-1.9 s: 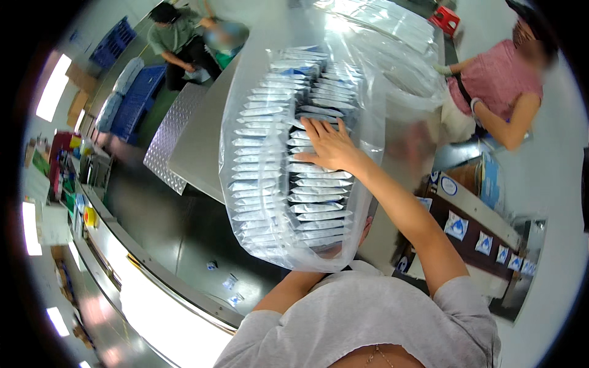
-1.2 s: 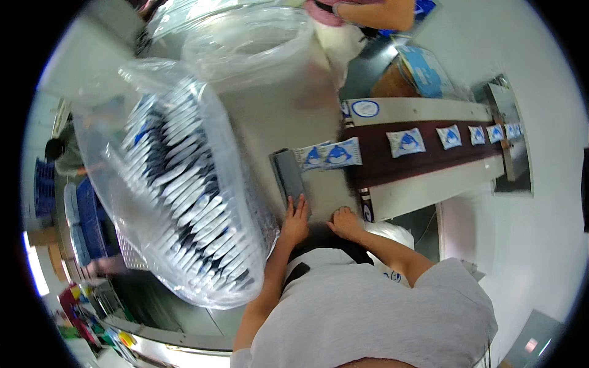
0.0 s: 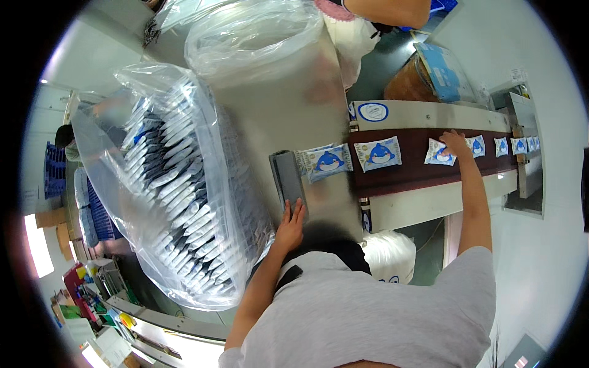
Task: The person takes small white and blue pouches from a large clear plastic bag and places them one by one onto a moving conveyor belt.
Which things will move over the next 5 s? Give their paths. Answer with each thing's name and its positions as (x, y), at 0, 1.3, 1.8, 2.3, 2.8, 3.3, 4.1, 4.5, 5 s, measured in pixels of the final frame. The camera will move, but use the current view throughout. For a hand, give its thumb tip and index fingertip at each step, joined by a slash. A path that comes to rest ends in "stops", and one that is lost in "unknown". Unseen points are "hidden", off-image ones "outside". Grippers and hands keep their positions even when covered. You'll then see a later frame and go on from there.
stack of white and blue pouches: (326, 162) (216, 125) (170, 144) (160, 154) hidden hidden hidden hidden hidden
stack of white and blue pouches: hidden hidden hidden hidden (330, 157) (330, 157) (340, 155) (325, 171) (350, 178)
left hand: (296, 228)/(303, 207) (307, 223)/(306, 203) (313, 222)/(312, 200) (308, 227)/(310, 203) (303, 232)/(307, 205) (296, 228)/(301, 206) (296, 227)/(301, 209) (300, 225)/(304, 206) (268, 301)/(281, 278)
right hand: (444, 155)/(443, 141) (233, 159)/(226, 90) (173, 170)/(170, 132) (169, 145)/(170, 119) (341, 228)/(342, 225) (333, 226)/(336, 223) (390, 146)/(386, 132) (336, 187)/(330, 158) (343, 202)/(354, 174)

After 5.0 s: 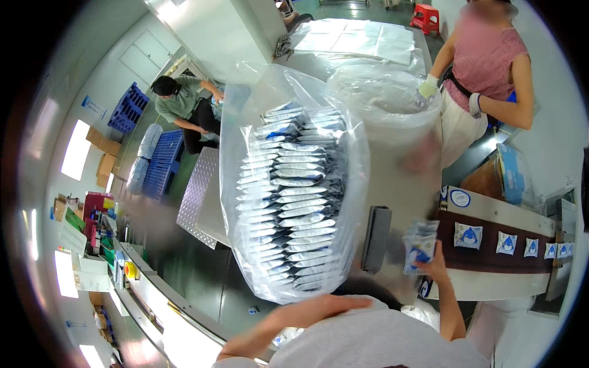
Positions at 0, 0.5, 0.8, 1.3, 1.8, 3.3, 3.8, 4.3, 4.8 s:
large clear plastic bag of pouches: (292, 189) (292, 189) (287, 173) (297, 179) (293, 180) stops
stack of white and blue pouches: (421, 247) (324, 133) (323, 116) (320, 129) (318, 122) (318, 122) (318, 122) (318, 122) hidden
stack of white and blue pouches: hidden hidden hidden hidden (424, 220) (408, 236) (421, 229) (309, 87) (314, 107)
left hand: (349, 316)/(368, 300) (307, 102)/(319, 95) (307, 55)/(309, 53) (337, 63)/(354, 52) (379, 295)/(399, 287) (358, 272)/(363, 256) (368, 303)/(385, 287) (249, 99)/(229, 72) (207, 174)/(198, 158)
right hand: (415, 262)/(430, 242) (329, 152)/(328, 129) (321, 128)/(329, 97) (292, 143)/(308, 116) (396, 273)/(399, 275) (402, 249)/(405, 223) (415, 242)/(428, 217) (313, 102)/(317, 63) (312, 113)/(313, 90)

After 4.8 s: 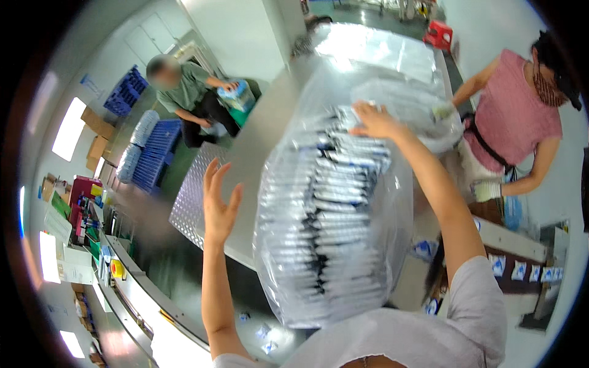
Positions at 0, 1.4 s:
large clear plastic bag of pouches: (329, 202) (283, 192)
stack of white and blue pouches: (352, 121) (333, 107)
left hand: (238, 186)/(227, 165) (264, 270)/(276, 259)
right hand: (354, 130)/(356, 105) (331, 199)/(326, 199)

